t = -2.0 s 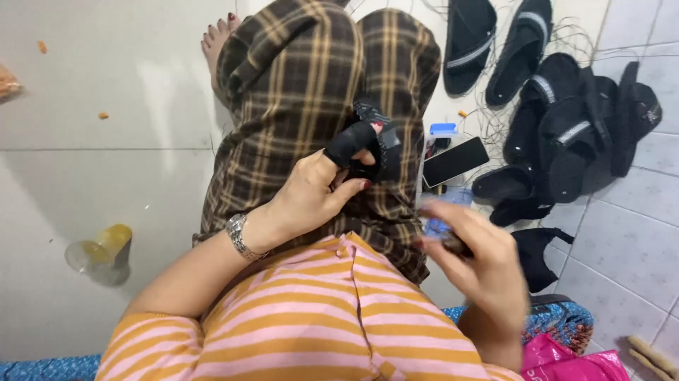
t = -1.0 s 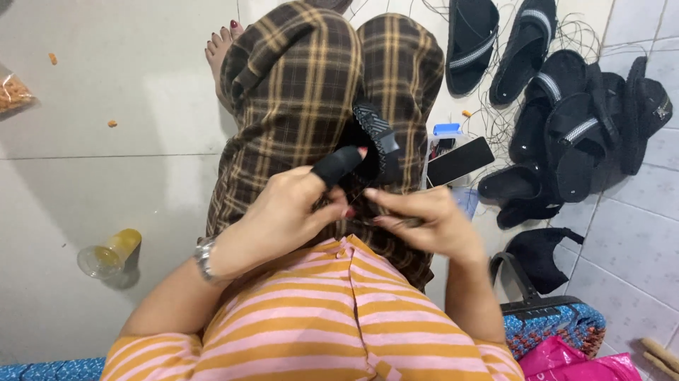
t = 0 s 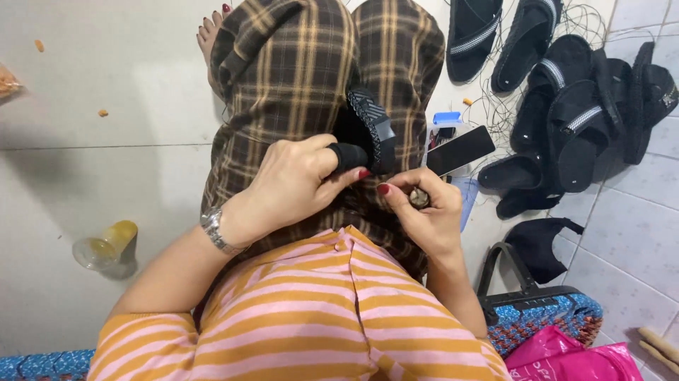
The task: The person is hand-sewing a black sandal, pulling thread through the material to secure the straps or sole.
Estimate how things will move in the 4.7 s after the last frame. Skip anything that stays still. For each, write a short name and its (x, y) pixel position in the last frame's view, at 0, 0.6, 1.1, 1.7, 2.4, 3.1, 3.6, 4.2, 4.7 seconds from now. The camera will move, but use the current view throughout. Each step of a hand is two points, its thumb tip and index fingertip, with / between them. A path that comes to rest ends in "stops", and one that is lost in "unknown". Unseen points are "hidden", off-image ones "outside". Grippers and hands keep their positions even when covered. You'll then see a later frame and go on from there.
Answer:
wooden-handled sewing awl: (418, 197) (414, 190) (426, 186) (429, 187) (427, 201) (399, 186) (401, 187) (437, 223) (438, 223)
black sewing thread: (373, 181) (370, 172) (377, 164) (328, 148) hidden hidden (369, 170) (385, 194) (400, 215)
left hand: (365, 175)/(346, 169) (359, 150)/(345, 154) (361, 143)/(342, 153) (132, 112)/(86, 98) (374, 172)/(372, 124) (366, 180)/(352, 155) (357, 183)/(360, 166) (370, 179)/(373, 152) (374, 179)/(377, 141)
right hand: (382, 187)/(387, 185) (384, 173)/(384, 174) (390, 172)/(390, 169) (422, 203)/(399, 167) (423, 222)/(403, 165) (401, 202)/(395, 177) (398, 191)/(394, 176) (398, 219)/(399, 216) (409, 225)/(410, 224)

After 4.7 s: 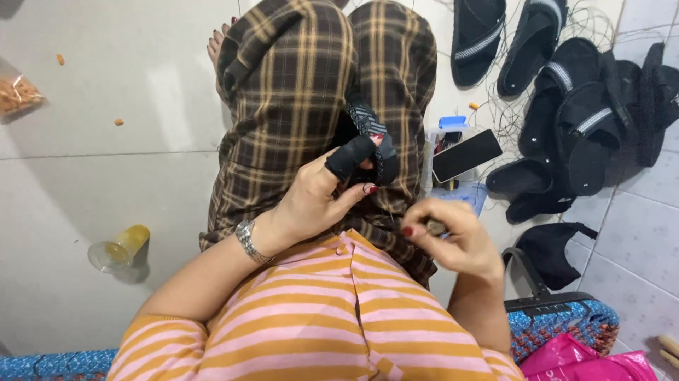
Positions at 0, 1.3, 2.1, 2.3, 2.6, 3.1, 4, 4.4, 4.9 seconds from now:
wooden-handled sewing awl: (435, 228) (660, 255) (417, 201) (388, 270) (427, 200) (425, 205) (412, 203) (394, 199) (412, 213)
black sewing thread: (397, 220) (339, 168) (374, 181) (300, 149) (203, 107) hidden hidden (336, 190) (361, 201)
left hand: (372, 185)/(373, 149) (55, 93)/(46, 71) (364, 163)/(342, 177) (369, 206)/(341, 206) (147, 98)/(133, 94) (367, 187)/(361, 142) (376, 189)/(361, 147) (344, 237)/(355, 232) (355, 212)/(366, 194)
right hand: (406, 230)/(407, 229) outside/(667, 256) (383, 187)/(382, 191) (375, 266)/(356, 257) (416, 217)/(395, 182) (423, 220)/(395, 175) (398, 212)/(392, 187) (399, 213)/(400, 202) (442, 245)/(411, 208)

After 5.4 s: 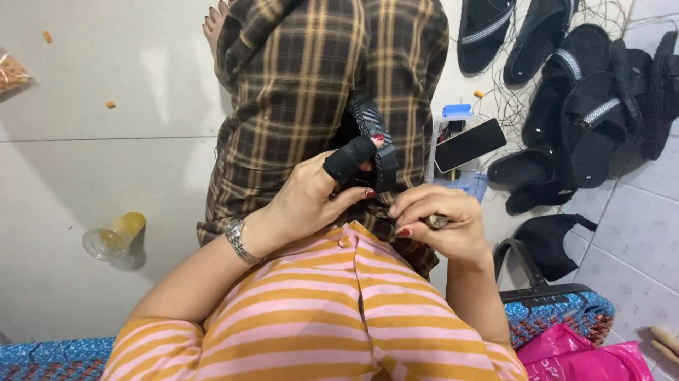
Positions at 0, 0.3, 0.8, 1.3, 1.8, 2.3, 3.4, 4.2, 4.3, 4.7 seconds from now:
black sandal with patterned strap: (375, 145) (378, 141) (367, 140) (367, 140) (367, 140) (350, 105) (402, 87) (376, 86) (365, 83) (369, 124)
wooden-handled sewing awl: (435, 220) (464, 198) (480, 230) (426, 219) (435, 195) (447, 150) (454, 157) (440, 158) (413, 145) (414, 163)
black sewing thread: (386, 203) (414, 204) (417, 191) (375, 206) (339, 181) (307, 159) (196, 156) hidden hidden hidden
left hand: (372, 192)/(371, 155) (376, 190)/(376, 161) (249, 142)/(243, 143) (355, 199)/(340, 197) (365, 177)/(343, 182) (252, 147)/(241, 145) (245, 212)/(216, 211) (388, 205)/(383, 156) (384, 184)/(379, 155) (352, 206)/(356, 176)
right hand: (396, 227)/(403, 224) (436, 210)/(438, 210) (464, 210)/(468, 201) (390, 212)/(400, 191) (392, 186)/(397, 172) (415, 162)/(420, 122) (427, 170)/(436, 130) (401, 166)/(424, 120) (382, 155)/(404, 109) (391, 230)/(383, 221)

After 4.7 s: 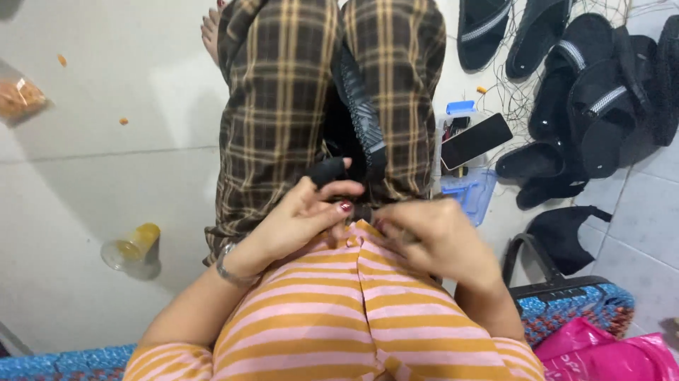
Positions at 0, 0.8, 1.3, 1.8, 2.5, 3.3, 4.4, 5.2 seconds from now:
black sandal with patterned strap: (358, 122) (354, 133) (359, 133) (364, 139) (356, 136) (360, 130) (362, 125) (345, 130)
wooden-handled sewing awl: (406, 158) (410, 197) (413, 201) (395, 205) (386, 195) (422, 223) (426, 213) (539, 227)
left hand: (345, 203)/(348, 174) (352, 199)/(349, 132) (362, 169)/(359, 148) (359, 169)/(355, 149) (349, 216)/(363, 211) (359, 192)/(360, 167) (368, 189)/(369, 149) (192, 127)/(156, 121)
right hand: (386, 225)/(377, 217) (407, 214)/(379, 180) (407, 214)/(386, 173) (401, 209)/(377, 178) (392, 201)/(384, 188) (388, 223)/(392, 220) (398, 219)/(403, 216) (532, 204)/(549, 204)

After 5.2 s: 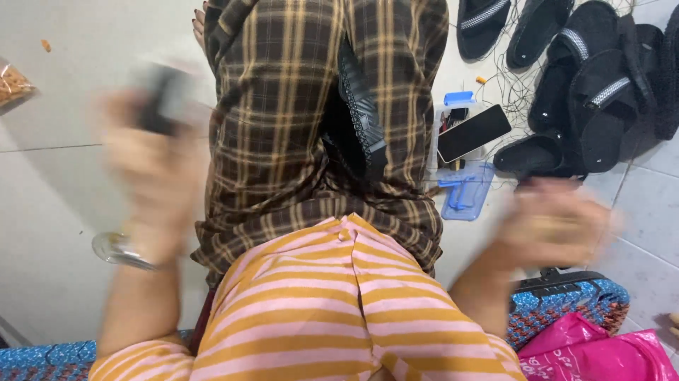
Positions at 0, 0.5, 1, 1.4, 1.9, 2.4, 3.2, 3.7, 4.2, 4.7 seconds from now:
wooden-handled sewing awl: (552, 225) (415, 209) (421, 177) (420, 180) (419, 185) (421, 190) (400, 192) (398, 205) (417, 215) (438, 224)
black sewing thread: (368, 188) (369, 200) (373, 169) (330, 159) (272, 146) hidden hidden (365, 186) (372, 182) (387, 201)
left hand: (191, 106)/(151, 96) (351, 190)/(337, 188) (360, 151)/(351, 155) (335, 188)/(327, 181) (297, 166)/(249, 89) (377, 167)/(361, 134) (367, 159)/(344, 145) (351, 210)/(345, 196) (356, 199)/(362, 185) (369, 188)/(370, 156)
right hand: (544, 202)/(565, 203) (386, 201)/(386, 191) (386, 167)/(389, 171) (384, 282)/(356, 278) (411, 199)/(384, 168) (421, 206)/(395, 162) (400, 189)/(380, 165) (409, 216)/(395, 194) (413, 199)/(391, 183) (405, 225)/(407, 222)

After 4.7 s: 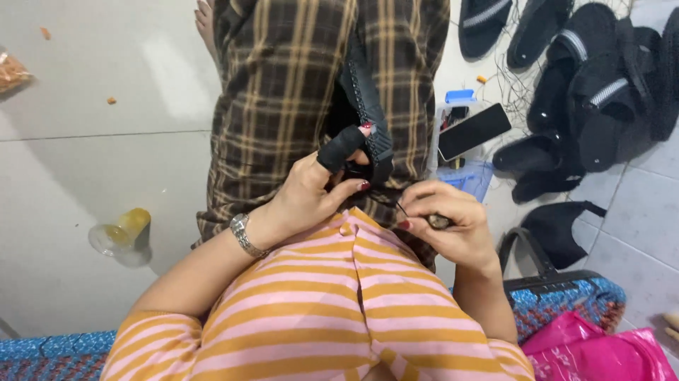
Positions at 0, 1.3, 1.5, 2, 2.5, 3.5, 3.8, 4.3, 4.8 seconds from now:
black sandal with patterned strap: (364, 112) (355, 117) (355, 117) (355, 117) (354, 107) (348, 111) stops
wooden-handled sewing awl: (435, 220) (547, 204) (562, 201) (409, 195) (387, 165) (402, 188) (405, 188) (409, 190) (413, 191)
black sewing thread: (385, 198) (161, 117) (340, 173) (366, 191) hidden hidden hidden (330, 171) (338, 174)
left hand: (367, 185)/(367, 154) (55, 107)/(41, 90) (237, 154)/(241, 137) (340, 153)/(324, 168) (371, 196)/(350, 173) (354, 159)/(333, 172) (354, 193)/(328, 197) (306, 177)/(273, 117) (105, 121)/(68, 135)
right hand: (402, 222)/(404, 219) outside/(660, 218) (544, 193)/(558, 171) (376, 190)/(380, 194) (355, 158)/(371, 133) (372, 179)/(371, 183) (355, 252)/(339, 256) (421, 196)/(406, 161) (407, 203)/(381, 173)

